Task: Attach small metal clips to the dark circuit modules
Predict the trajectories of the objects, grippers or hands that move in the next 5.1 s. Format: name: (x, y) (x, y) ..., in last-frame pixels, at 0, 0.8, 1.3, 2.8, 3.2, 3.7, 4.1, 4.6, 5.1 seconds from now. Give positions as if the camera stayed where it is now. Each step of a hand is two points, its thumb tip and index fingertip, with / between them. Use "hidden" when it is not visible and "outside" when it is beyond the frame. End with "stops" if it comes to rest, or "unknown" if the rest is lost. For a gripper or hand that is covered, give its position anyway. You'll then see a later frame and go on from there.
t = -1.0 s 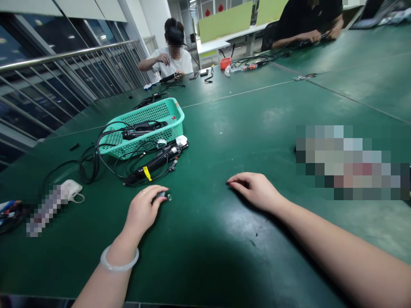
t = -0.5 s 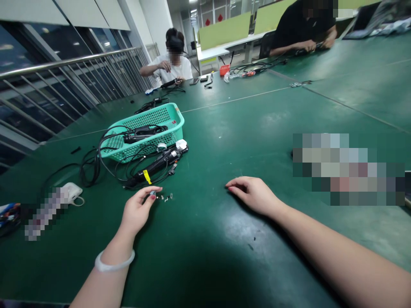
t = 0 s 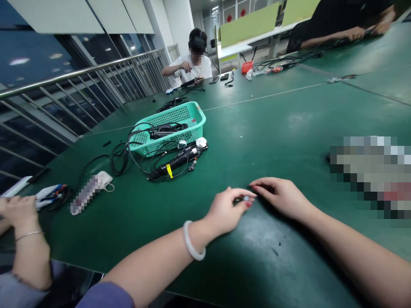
small dark circuit module: (245, 199) (238, 186) (244, 187) (246, 188) (247, 190) (247, 192) (247, 188) (239, 182) (244, 186)
left hand: (247, 202)/(253, 196) (244, 186)/(243, 183) (253, 193)/(251, 181) (253, 196)/(247, 176) (249, 193)/(249, 185) (245, 195)/(247, 183) (249, 192)/(248, 179) (241, 183)/(239, 176) (251, 189)/(243, 180)
right hand: (253, 187)/(248, 188) (257, 205)/(255, 204) (255, 182)/(254, 187) (251, 187)/(249, 187) (249, 190)/(252, 191) (251, 191)/(252, 194) (255, 189)/(254, 190) (256, 195)/(254, 198) (254, 186)/(251, 188)

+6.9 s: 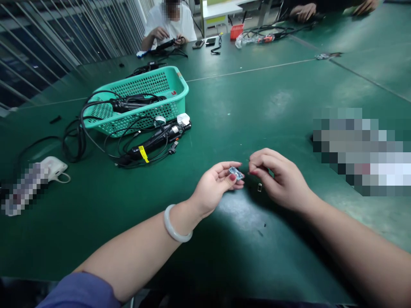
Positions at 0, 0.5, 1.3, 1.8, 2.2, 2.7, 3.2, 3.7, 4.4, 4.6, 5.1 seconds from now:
small dark circuit module: (236, 174) (240, 180) (231, 171) (228, 168) (232, 172) (234, 174) (233, 173) (223, 168) (226, 170) (227, 171) (230, 172)
rectangular metal frame clip: (259, 187) (259, 187) (259, 187) (259, 187) (259, 187) (257, 187) (255, 187) (253, 187) (240, 181) (242, 181) (246, 174)
left hand: (240, 173)/(238, 165) (245, 179)/(241, 173) (238, 175)/(228, 166) (236, 172)/(225, 164) (239, 177)/(227, 169) (246, 183)/(230, 172) (242, 177)/(230, 166) (231, 172)/(227, 162) (231, 174)/(230, 165) (232, 175)/(232, 165) (235, 177)/(233, 168)
right hand: (252, 168)/(249, 175) (252, 172)/(245, 180) (245, 175)/(242, 179) (243, 170)/(248, 174) (238, 170)/(243, 166) (234, 172)/(240, 171) (240, 170)/(241, 172) (259, 184)/(259, 189) (244, 180)/(241, 180) (248, 181)/(248, 183) (255, 172)/(251, 174)

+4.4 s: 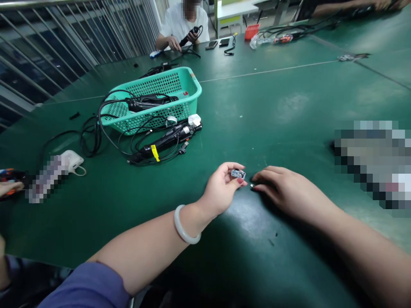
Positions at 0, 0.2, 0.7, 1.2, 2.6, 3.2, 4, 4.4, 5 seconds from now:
small dark circuit module: (238, 174) (240, 175) (242, 176) (242, 178) (244, 178) (244, 178) (239, 172) (231, 171) (169, 187)
rectangular metal frame clip: (252, 186) (254, 186) (259, 179) (248, 179) (252, 179) hidden hidden hidden hidden
left hand: (243, 178)/(243, 169) (244, 179)/(244, 169) (247, 182)/(246, 172) (249, 184)/(249, 174) (252, 182)/(244, 171) (252, 181)/(246, 172) (245, 173)/(245, 162) (237, 174)/(236, 164) (171, 189)/(172, 184)
right hand: (257, 185)/(253, 185) (260, 186)/(260, 188) (269, 178)/(264, 179) (257, 177)/(253, 180) (255, 179)/(250, 175) (256, 181)/(251, 176) (248, 179)/(248, 173) (246, 179)/(246, 171) (255, 174)/(250, 169)

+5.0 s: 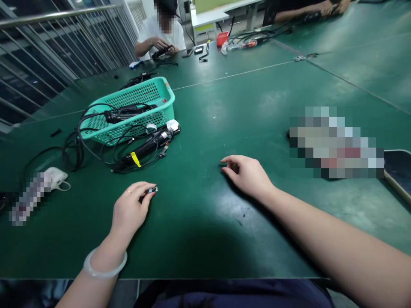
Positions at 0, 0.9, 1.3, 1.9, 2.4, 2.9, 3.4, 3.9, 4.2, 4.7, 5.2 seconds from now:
small dark circuit module: (152, 190) (202, 163) (211, 169) (203, 168) (200, 166) (200, 165) (210, 167) (213, 168) stops
left hand: (152, 191)/(154, 187) (206, 165)/(209, 159) (214, 169)/(216, 163) (210, 165)/(211, 161) (200, 164)/(205, 160) (202, 162)/(203, 159) (213, 168)/(215, 160) (216, 169)/(218, 160) (216, 169)/(219, 160) (221, 177)/(221, 160) (219, 173)/(220, 161)
right hand: (224, 168)/(221, 164) (226, 165)/(221, 166) (221, 174)/(219, 174) (222, 175)/(220, 181) (223, 173)/(221, 179) (210, 186)/(211, 191) (221, 170)/(220, 170) (221, 168)/(217, 171) (222, 167)/(221, 172) (220, 167)/(220, 173) (219, 168)/(220, 172)

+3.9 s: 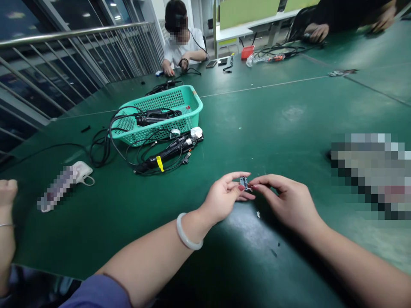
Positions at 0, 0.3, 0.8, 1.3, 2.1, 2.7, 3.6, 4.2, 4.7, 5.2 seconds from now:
small dark circuit module: (244, 182) (246, 183) (246, 185) (246, 183) (246, 186) (244, 185) (235, 179) (242, 184) (237, 175) (238, 178)
left hand: (248, 183)/(249, 173) (249, 184)/(250, 174) (255, 193)/(252, 174) (252, 189)/(251, 175) (252, 193)/(252, 174) (251, 190)/(252, 179) (240, 181)/(242, 174) (249, 185)/(244, 178) (235, 176)/(233, 174) (240, 179)/(237, 171)
right hand: (255, 183)/(250, 185) (257, 182)/(254, 188) (253, 182)/(252, 188) (252, 183)/(251, 187) (254, 185)/(253, 188) (249, 185)/(249, 187) (252, 188)/(251, 187) (251, 188)/(247, 185) (260, 187)/(254, 187) (259, 204)/(260, 213)

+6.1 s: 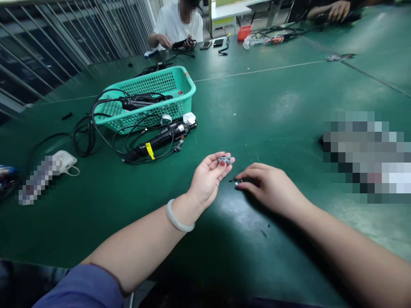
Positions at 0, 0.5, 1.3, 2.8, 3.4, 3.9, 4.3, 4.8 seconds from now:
small dark circuit module: (224, 160) (225, 160) (229, 165) (226, 163) (227, 164) (227, 164) (229, 167) (229, 167)
tiny black pin: (231, 181) (228, 180) (238, 167) hidden (232, 177) (235, 173) (237, 169) (234, 167)
left hand: (227, 162)/(224, 156) (228, 163)/(224, 154) (234, 167)/(228, 158) (229, 164)/(225, 159) (231, 164)/(225, 159) (233, 166)/(226, 160) (236, 169)/(228, 163) (237, 171)/(228, 164)
right hand: (240, 181)/(236, 181) (230, 181)/(229, 183) (243, 168)/(243, 167) (240, 179)/(238, 183) (237, 174)/(236, 178) (239, 171)/(238, 173) stops

